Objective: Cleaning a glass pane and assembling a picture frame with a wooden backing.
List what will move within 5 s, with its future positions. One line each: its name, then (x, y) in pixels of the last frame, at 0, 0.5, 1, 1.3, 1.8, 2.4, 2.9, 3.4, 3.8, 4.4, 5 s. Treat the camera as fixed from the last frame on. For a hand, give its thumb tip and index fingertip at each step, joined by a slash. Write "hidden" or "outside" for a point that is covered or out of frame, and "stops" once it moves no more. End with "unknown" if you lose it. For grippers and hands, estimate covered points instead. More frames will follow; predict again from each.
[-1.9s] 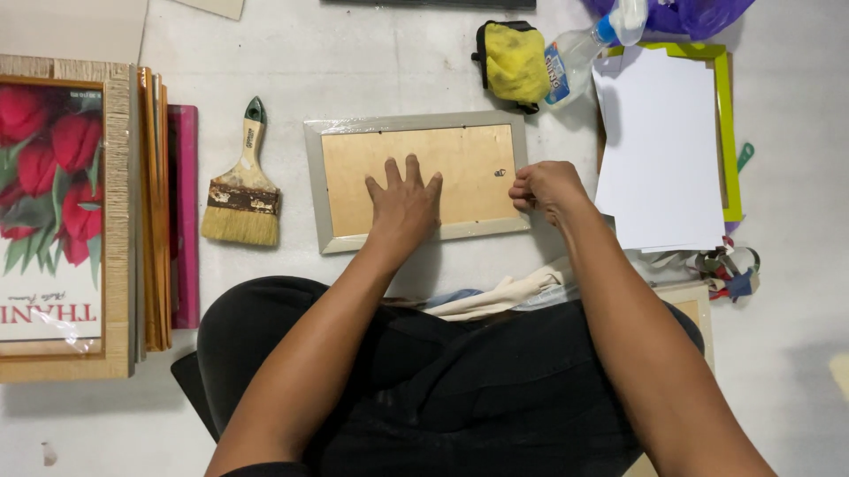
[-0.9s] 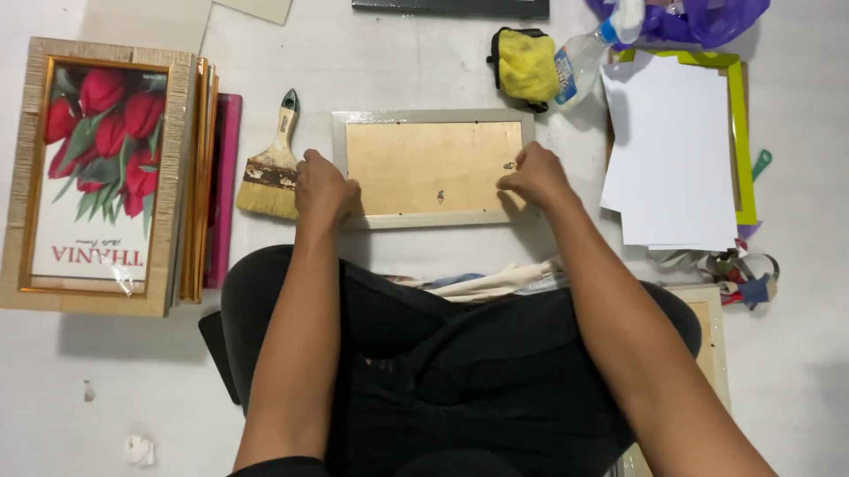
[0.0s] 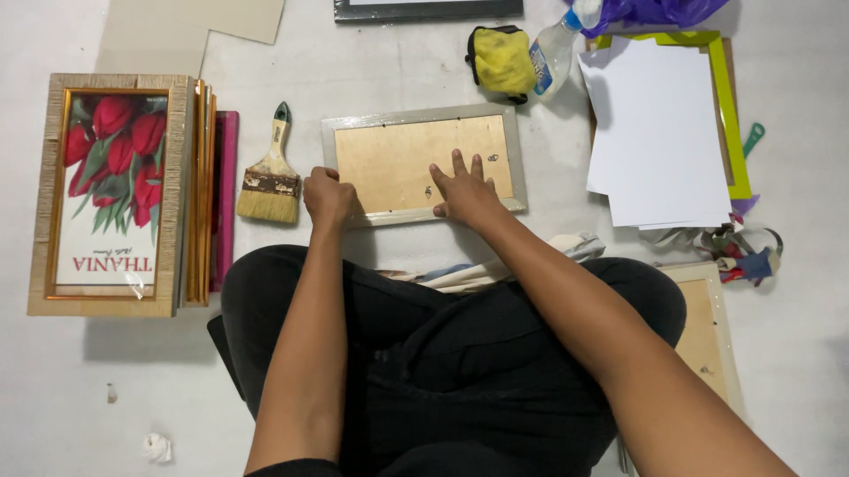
left hand: (343, 190)/(336, 180) (347, 187)/(339, 181) (343, 174)/(323, 169) (361, 172)/(323, 165) (363, 160)/(318, 166) (348, 141)/(322, 157) (342, 142)/(324, 156) (335, 140)/(330, 151) (327, 143)/(321, 151) (351, 163)/(333, 166) (356, 167)/(341, 166)
right hand: (436, 211)/(434, 168) (437, 209)/(435, 166) (444, 190)/(453, 180) (476, 170)/(510, 149) (482, 174)/(513, 151) (477, 174)/(515, 152) (494, 151)/(523, 155) (511, 125)/(531, 131) (511, 121)/(522, 112) (512, 158)/(523, 153) (513, 166)/(530, 160)

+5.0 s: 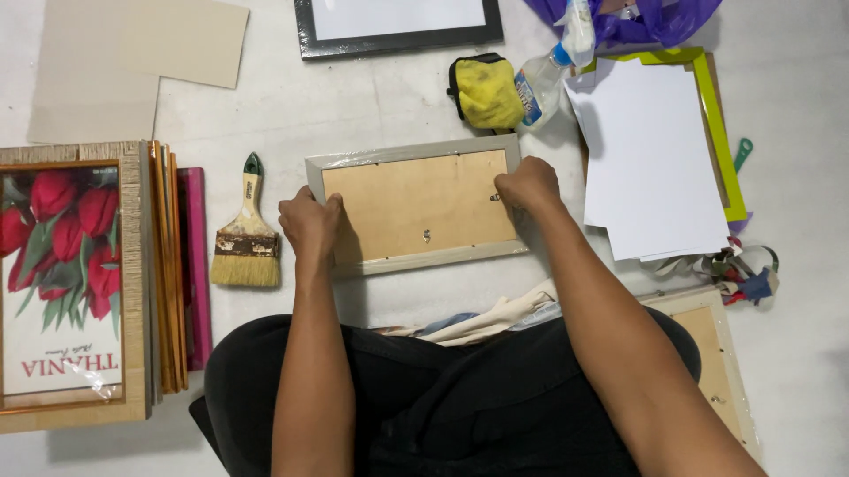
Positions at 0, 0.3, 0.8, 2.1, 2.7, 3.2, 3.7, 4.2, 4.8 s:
grey picture frame with wooden backing: (417, 205) (414, 207) (410, 202) (393, 199) stops
yellow and black cleaning cloth: (486, 91) (486, 91) (486, 91) (426, 154) (454, 159) (428, 134) (431, 148) (434, 179) (448, 187)
left hand: (338, 201)/(320, 199) (357, 207)/(315, 189) (348, 166)/(323, 150) (421, 165)/(437, 162) (397, 151)/(406, 153) (328, 132)/(323, 131) (349, 132)/(350, 120) (396, 161)/(417, 151) (430, 188)/(425, 197)
right hand: (505, 187)/(520, 177) (499, 188)/(522, 177) (480, 170)/(486, 126) (465, 172)/(499, 129) (525, 118)/(521, 123) (563, 84)/(548, 84) (511, 134)/(518, 101) (453, 165)/(454, 143) (454, 180)/(449, 139)

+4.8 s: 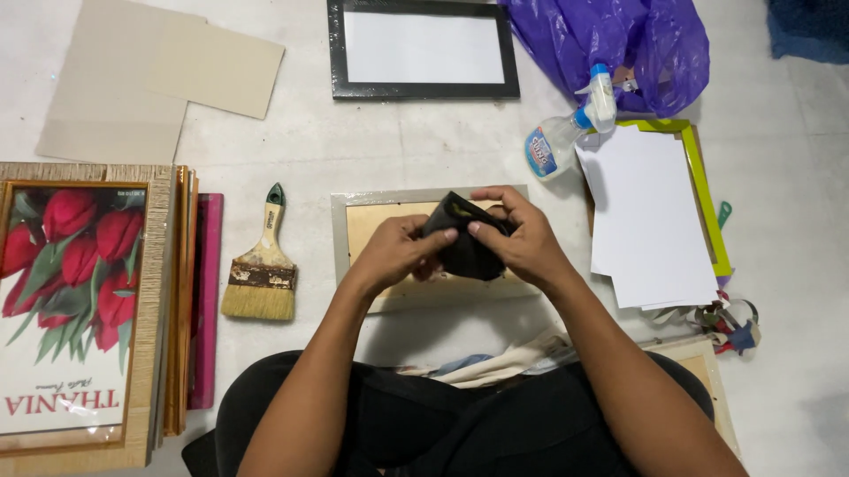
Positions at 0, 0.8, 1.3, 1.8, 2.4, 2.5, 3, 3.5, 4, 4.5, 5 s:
grey picture frame with wooden backing: (432, 249) (432, 249) (432, 249) (440, 258) (448, 266) (448, 269) (444, 268) (440, 262) (431, 248) (433, 249) (439, 250)
yellow and black cleaning cloth: (466, 237) (447, 252) (494, 216) (509, 212) (517, 207) (518, 206) (517, 204) (482, 235) (429, 292) (427, 310) (459, 302)
left hand: (450, 238)/(441, 245) (460, 239)/(447, 241) (341, 200)/(297, 167) (374, 249)/(342, 217) (369, 254)/(336, 227) (371, 255)/(337, 227) (361, 252)/(317, 226) (353, 256)/(328, 244) (361, 259)/(332, 237) stops
right hand: (475, 232)/(471, 193) (431, 271)/(438, 227) (489, 214)/(500, 198) (509, 221)/(524, 202) (523, 218)/(536, 202) (522, 217)/(536, 200) (521, 213)/(534, 202) (477, 239)/(497, 211) (426, 307)/(426, 270) (436, 324)/(428, 305) (473, 314)/(450, 292)

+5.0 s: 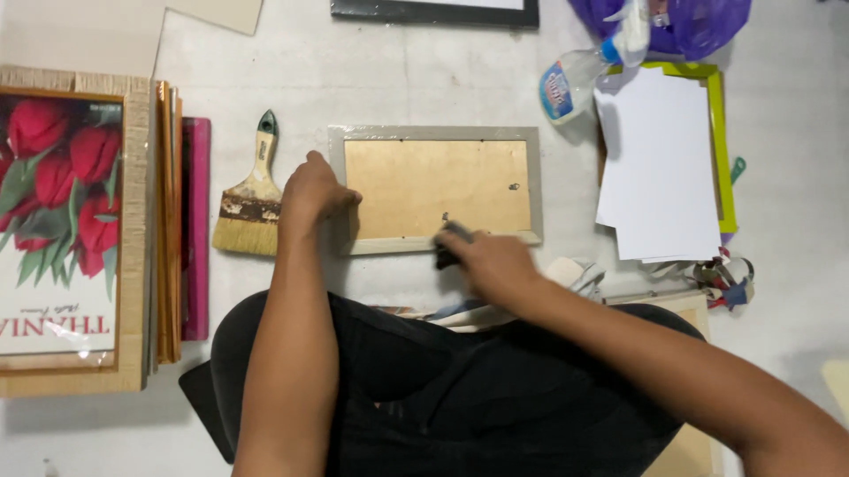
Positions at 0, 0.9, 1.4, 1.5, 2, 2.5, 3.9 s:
yellow and black cleaning cloth: (454, 246) (567, 233) (562, 208) (562, 188) (524, 155) (495, 118) (360, 220)
left hand: (356, 201)/(320, 172) (361, 199)/(321, 174) (360, 196)/(324, 172) (360, 197)/(323, 172) (361, 201)/(325, 172) (363, 204)/(324, 166) (324, 156)/(300, 145)
right hand: (468, 258)/(445, 235) (563, 221)/(566, 213) (566, 198)/(567, 182) (570, 180)/(570, 158) (531, 152)/(527, 131) (500, 117)/(489, 104) (360, 229)/(351, 201)

